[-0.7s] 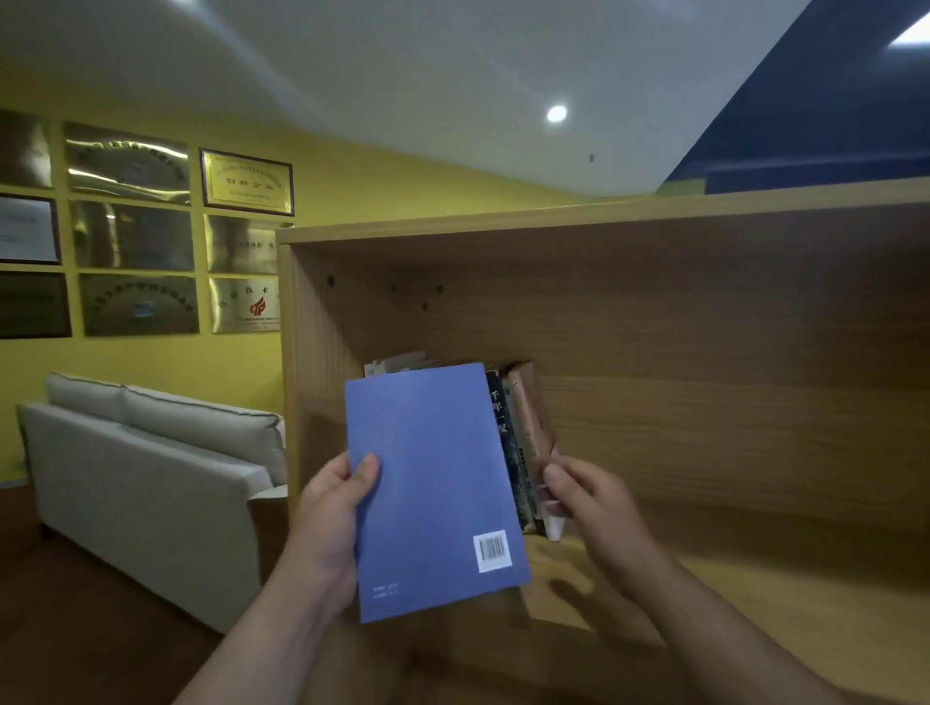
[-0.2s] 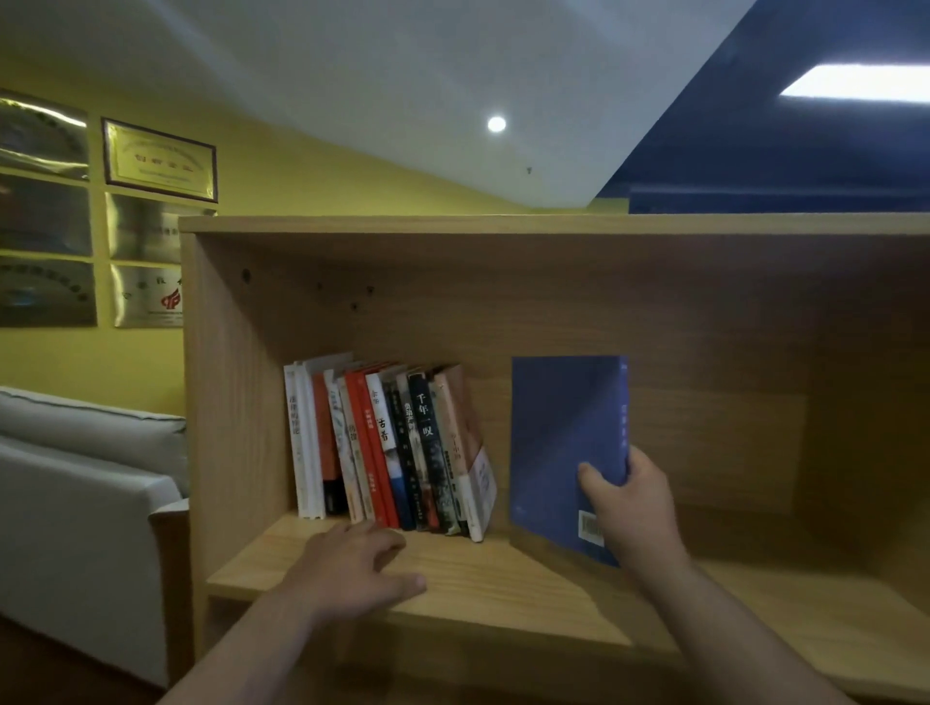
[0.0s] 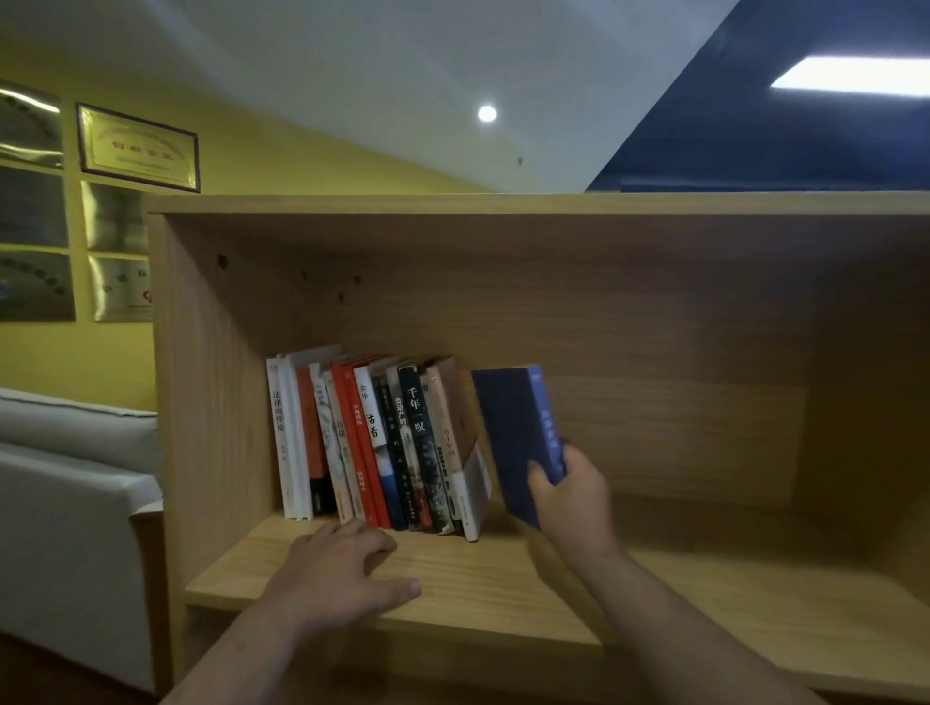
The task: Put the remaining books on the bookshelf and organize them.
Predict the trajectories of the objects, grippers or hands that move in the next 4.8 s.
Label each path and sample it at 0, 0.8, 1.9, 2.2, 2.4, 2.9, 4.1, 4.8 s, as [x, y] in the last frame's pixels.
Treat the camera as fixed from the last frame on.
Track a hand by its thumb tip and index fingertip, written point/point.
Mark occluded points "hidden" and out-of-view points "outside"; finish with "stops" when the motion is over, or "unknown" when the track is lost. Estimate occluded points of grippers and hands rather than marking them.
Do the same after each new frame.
blue paperback book: [519, 440] [465, 452] [468, 445] [468, 449] [467, 448] [466, 442] [438, 407] [447, 454]
white paperback book with QR codes: [295, 435] [295, 435] [299, 439] [290, 446] [282, 451] [260, 467] [520, 483] [464, 448]
row of assorted books: [385, 445] [385, 445] [385, 445] [385, 445] [385, 445] [385, 445] [385, 445] [354, 438]
left hand: [425, 576]/[403, 543] [422, 578]/[401, 541] [297, 379]/[279, 356] [277, 386]/[269, 365] [280, 413]/[262, 402] [253, 445]/[238, 451] [426, 501]/[430, 494] [347, 467]/[316, 458]
right hand: [525, 464]/[526, 460] [458, 488]/[472, 440] [454, 487]/[473, 438] [454, 488]/[473, 438] [448, 488]/[469, 442] [457, 492]/[469, 461] [547, 481]/[533, 471] [451, 466]/[467, 446]

